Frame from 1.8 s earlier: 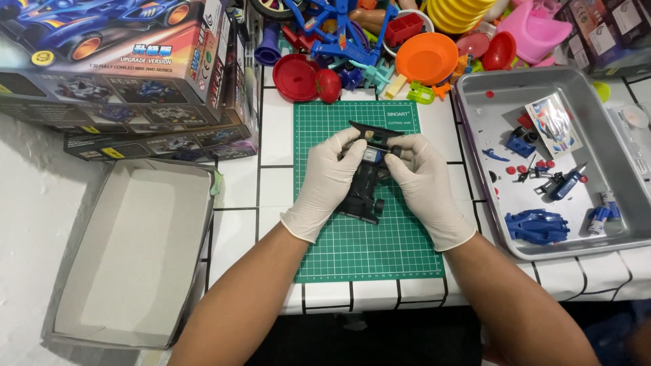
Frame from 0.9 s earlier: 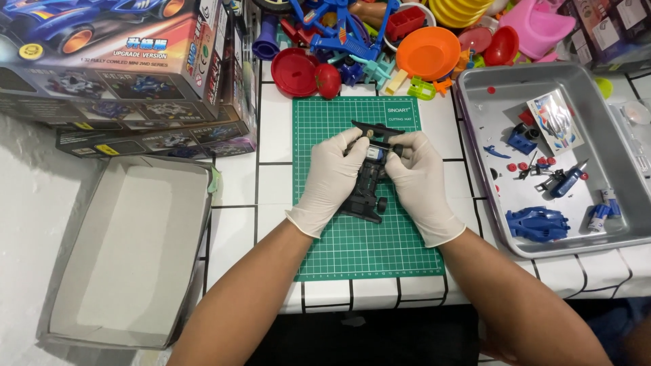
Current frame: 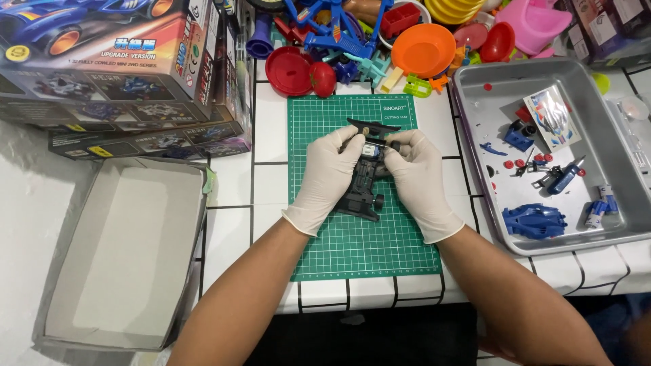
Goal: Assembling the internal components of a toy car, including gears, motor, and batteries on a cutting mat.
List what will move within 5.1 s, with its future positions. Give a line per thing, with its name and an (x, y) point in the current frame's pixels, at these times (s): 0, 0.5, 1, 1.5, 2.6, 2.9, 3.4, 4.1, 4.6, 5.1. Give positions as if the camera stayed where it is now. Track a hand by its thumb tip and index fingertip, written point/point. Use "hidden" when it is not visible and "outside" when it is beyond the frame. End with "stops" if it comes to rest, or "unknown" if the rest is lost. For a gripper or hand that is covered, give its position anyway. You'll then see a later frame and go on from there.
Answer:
black toy car chassis: (365, 171) (371, 163) (371, 162) (372, 161) (371, 169) (363, 172) (361, 176) (330, 156) (348, 164) (351, 166)
metal axle with black wheel: (394, 146) (404, 141) (402, 143) (403, 149) (403, 151) (395, 157) (394, 160) (418, 154) (425, 156) (414, 159)
left hand: (361, 136)/(362, 127) (382, 147)/(370, 113) (376, 145)/(367, 117) (364, 146)/(372, 114) (374, 141)/(378, 122) (364, 142)/(373, 131) (362, 142)/(366, 134) (325, 124)/(326, 114) (350, 130)/(352, 120) (353, 131)/(356, 122)
right hand: (386, 154)/(383, 139) (395, 146)/(395, 135) (394, 146)/(401, 131) (390, 154)/(400, 135) (394, 152)/(401, 138) (381, 160)/(388, 146) (387, 162)/(385, 158) (411, 156)/(406, 152) (410, 155)/(406, 150) (394, 158)/(392, 153)

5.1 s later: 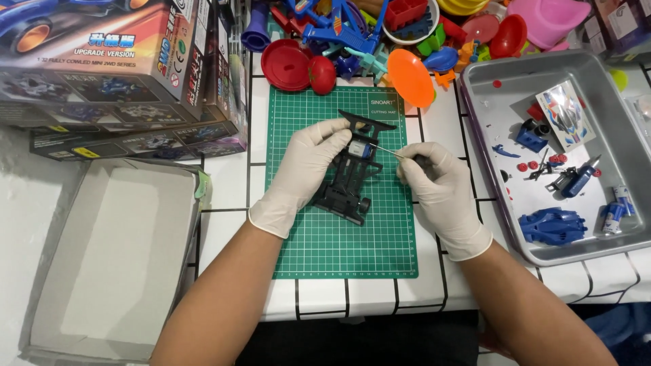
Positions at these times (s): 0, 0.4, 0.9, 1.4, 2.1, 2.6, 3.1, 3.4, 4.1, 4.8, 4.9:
black toy car chassis: (353, 170) (361, 173) (360, 172) (362, 173) (374, 170) (377, 172) (372, 166) stops
metal axle with black wheel: (419, 163) (410, 163) (405, 161) (406, 163) (413, 151) (414, 150) (405, 147) stops
left hand: (355, 133)/(358, 122) (362, 140)/(367, 127) (361, 141)/(366, 128) (362, 143)/(369, 124) (373, 154)/(378, 119) (373, 153)/(377, 120) (362, 145)/(364, 119) (370, 149)/(369, 127) (372, 153)/(373, 125) stops
right hand: (398, 162)/(397, 157) (390, 165)/(391, 157) (386, 166)/(386, 154) (388, 167)/(392, 156) (408, 155)/(404, 142) (404, 153)/(409, 142) (398, 155)/(407, 131) (398, 155)/(402, 134) (401, 153)/(410, 126) (404, 152)/(400, 135) (416, 143)/(395, 139)

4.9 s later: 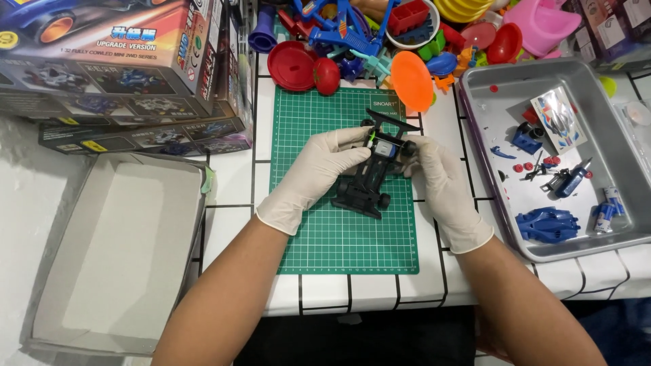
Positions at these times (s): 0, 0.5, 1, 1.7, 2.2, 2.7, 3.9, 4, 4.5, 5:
black toy car chassis: (375, 165) (375, 164) (368, 173) (384, 119) (379, 119) (364, 110) (334, 103) stops
metal axle with black wheel: (408, 148) (406, 148) (407, 165) (398, 163) (389, 168) (356, 152) hidden hidden hidden hidden
left hand: (375, 152)/(372, 126) (374, 151)/(373, 125) (378, 157)/(375, 131) (382, 165)/(380, 126) (396, 174)/(390, 118) (369, 125)/(381, 102) (347, 115)/(341, 91) (343, 113)/(339, 90) (349, 113)/(343, 89) (350, 114)/(347, 90)
right hand: (418, 142)/(397, 138) (403, 151)/(403, 138) (460, 132)/(416, 134) (424, 144)/(424, 142) (403, 155)/(409, 153) (391, 161)/(396, 157) (376, 132)/(368, 110) (374, 131)/(363, 112) (372, 130)/(360, 118) (372, 130)/(362, 122)

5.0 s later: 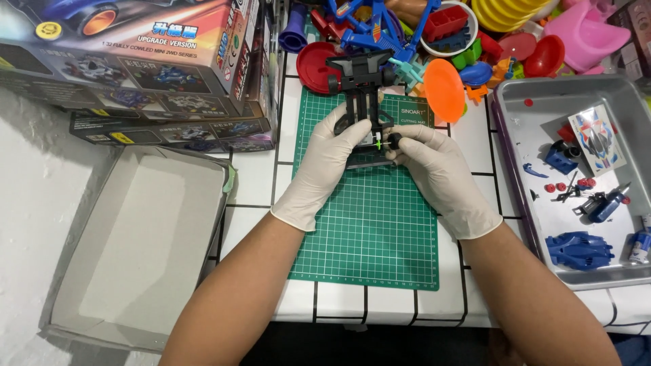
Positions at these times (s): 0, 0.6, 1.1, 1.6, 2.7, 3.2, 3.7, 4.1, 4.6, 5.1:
left hand: (378, 122)/(377, 97) (379, 122)/(379, 98) (380, 122)/(380, 101) (383, 123)/(389, 104) (378, 128)/(380, 108) (384, 124)/(386, 109) (381, 125)/(384, 113) (378, 126)/(382, 113) (366, 116)/(371, 101) (371, 118)/(374, 108)
right hand: (400, 140)/(389, 129) (402, 134)/(389, 136) (402, 134)/(389, 137) (396, 146)/(388, 139) (407, 138)/(381, 152) (408, 138)/(380, 153) (407, 138)/(379, 158) (406, 137)/(378, 160) (407, 137)/(385, 133) (400, 144)/(392, 130)

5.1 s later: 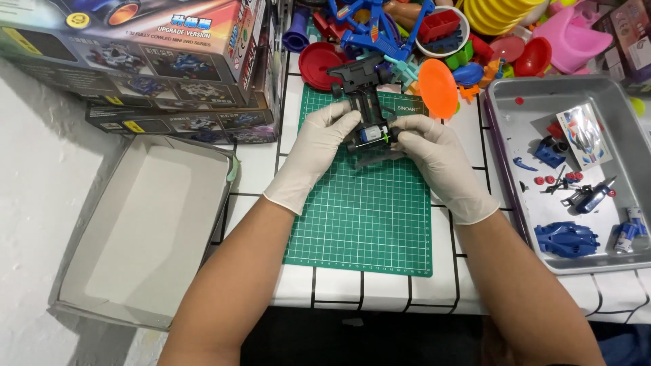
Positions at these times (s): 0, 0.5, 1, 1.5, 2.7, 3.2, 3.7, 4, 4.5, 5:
black toy car chassis: (368, 112) (371, 114) (369, 114) (369, 114) (371, 118) (371, 120) (389, 160) stops
metal axle with black wheel: (352, 145) (354, 149) (351, 149) (351, 149) (352, 151) (352, 152) (365, 181) (365, 182) (365, 179) (358, 173)
black toy wheel: (394, 134) (399, 139) (396, 138) (397, 138) (397, 143) (397, 146) (402, 191) stops
left hand: (369, 110)/(372, 101) (374, 114)/(375, 106) (372, 113)/(373, 107) (372, 114)/(373, 112) (373, 117)/(374, 114) (374, 120)/(374, 116) (394, 156)/(390, 159) (392, 158)/(387, 162) (390, 154)/(387, 155) (386, 154)/(384, 155)
right hand: (396, 135)/(388, 122) (419, 123)/(401, 121) (416, 144)/(395, 131) (416, 152)/(397, 137) (416, 150)/(396, 149) (422, 145)/(401, 142) (396, 152)/(396, 101) (398, 149)/(394, 106) (404, 143)/(398, 104) (412, 140)/(404, 101)

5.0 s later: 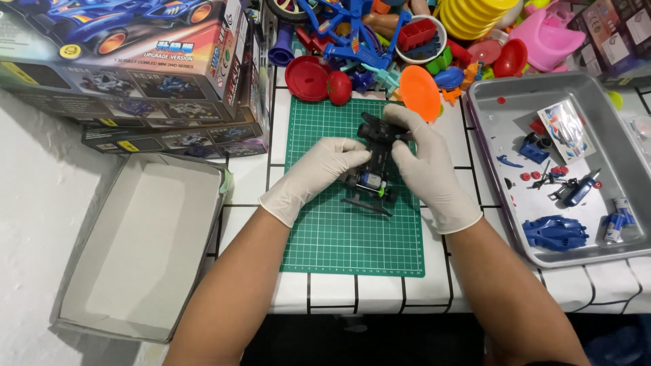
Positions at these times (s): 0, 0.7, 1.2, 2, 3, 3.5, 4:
black toy wheel: (392, 194) (388, 187) (395, 198) (397, 195) (398, 193) (395, 187) (397, 179)
blue and silver AA battery: (613, 228) (613, 228) (613, 228) (613, 228) (617, 212) (431, 101) (424, 120)
left hand: (372, 159)/(371, 160) (369, 146)/(368, 151) (376, 154)/(378, 157) (382, 154)/(383, 152) (371, 145)/(383, 146) (361, 140)/(381, 144) (367, 137)/(378, 139)
right hand: (396, 144)/(385, 107) (388, 139)/(384, 111) (387, 143)/(380, 117) (513, 136)/(534, 141) (619, 205)/(637, 201) (436, 107)/(432, 83) (418, 124)/(420, 107)

